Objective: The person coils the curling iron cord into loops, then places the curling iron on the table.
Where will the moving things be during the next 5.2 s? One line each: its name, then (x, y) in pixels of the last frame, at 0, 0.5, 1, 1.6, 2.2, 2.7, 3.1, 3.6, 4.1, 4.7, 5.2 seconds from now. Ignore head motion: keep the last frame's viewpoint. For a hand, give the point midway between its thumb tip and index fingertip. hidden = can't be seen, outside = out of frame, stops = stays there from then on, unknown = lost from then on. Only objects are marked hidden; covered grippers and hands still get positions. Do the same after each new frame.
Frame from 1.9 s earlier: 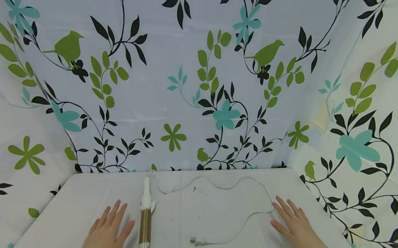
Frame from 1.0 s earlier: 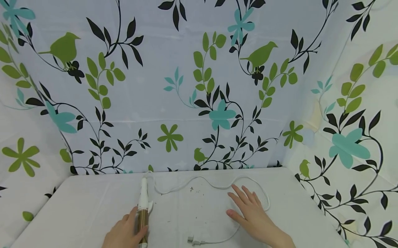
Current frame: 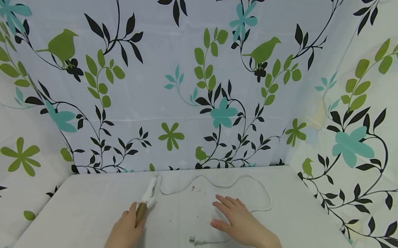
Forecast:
white and gold curling iron with cord: (146, 199) (142, 186) (161, 181) (173, 173) (170, 171) (160, 171) (165, 177) (164, 179) (174, 178) (166, 179) (167, 180)
left hand: (136, 212) (129, 195) (135, 186) (140, 172) (131, 167) (120, 166) (131, 168) (132, 169) (150, 168) stops
right hand: (208, 212) (211, 209) (209, 194) (210, 180) (210, 178) (210, 180) (218, 176) (215, 185) (224, 168) (217, 162) (220, 149)

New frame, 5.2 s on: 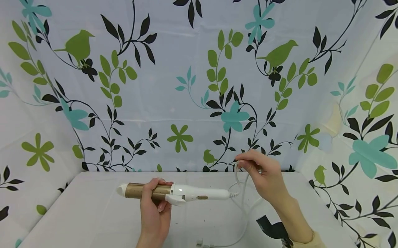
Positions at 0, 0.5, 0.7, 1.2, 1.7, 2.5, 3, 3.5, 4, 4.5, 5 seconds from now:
right hand: (234, 162) (222, 166) (218, 168) (214, 176) (205, 196) (210, 217) (206, 220) (210, 220) (225, 215) (228, 203) (236, 193)

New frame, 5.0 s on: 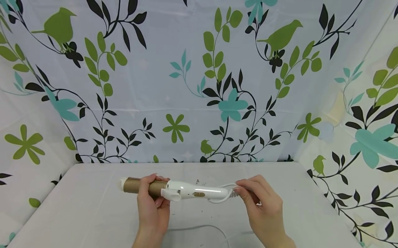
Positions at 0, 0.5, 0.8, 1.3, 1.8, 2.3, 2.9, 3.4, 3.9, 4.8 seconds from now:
white and gold curling iron with cord: (175, 189) (177, 193) (179, 194) (176, 192) (176, 186) (175, 176) (171, 171) stops
left hand: (155, 175) (158, 175) (160, 176) (157, 175) (155, 173) (156, 167) stops
right hand: (233, 188) (234, 187) (231, 183) (225, 179) (220, 183) (216, 183) (207, 176) (202, 186) (197, 199) (203, 191)

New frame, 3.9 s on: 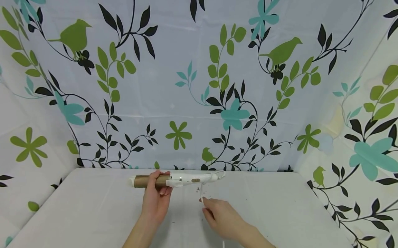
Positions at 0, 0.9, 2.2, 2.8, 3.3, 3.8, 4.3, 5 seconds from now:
right hand: (198, 206) (206, 197) (215, 171) (215, 167) (213, 171) (209, 176) (207, 183) (202, 195)

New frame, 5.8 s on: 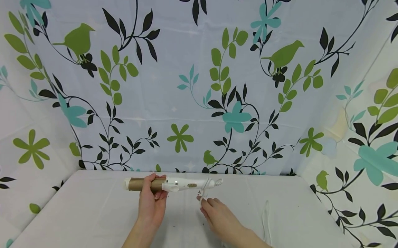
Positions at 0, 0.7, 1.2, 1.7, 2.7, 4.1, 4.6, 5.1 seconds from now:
right hand: (197, 207) (191, 214) (189, 215) (188, 214) (203, 191) (203, 177) (205, 181) (209, 182)

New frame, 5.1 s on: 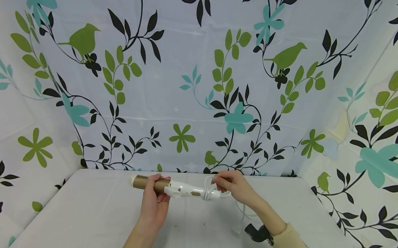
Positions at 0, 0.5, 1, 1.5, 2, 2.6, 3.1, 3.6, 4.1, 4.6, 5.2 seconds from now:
white and gold curling iron with cord: (175, 188) (173, 187) (169, 186) (171, 184) (170, 184) (169, 184) (168, 182) (167, 181) (166, 181) (169, 183) (171, 184)
left hand: (160, 174) (157, 174) (152, 171) (153, 173) (152, 174) (151, 174) (150, 172) (150, 172) (148, 173) (151, 173) (152, 174)
right hand: (210, 182) (207, 183) (205, 185) (207, 198) (200, 214) (190, 231) (192, 216) (187, 212) (186, 206) (198, 183) (210, 167)

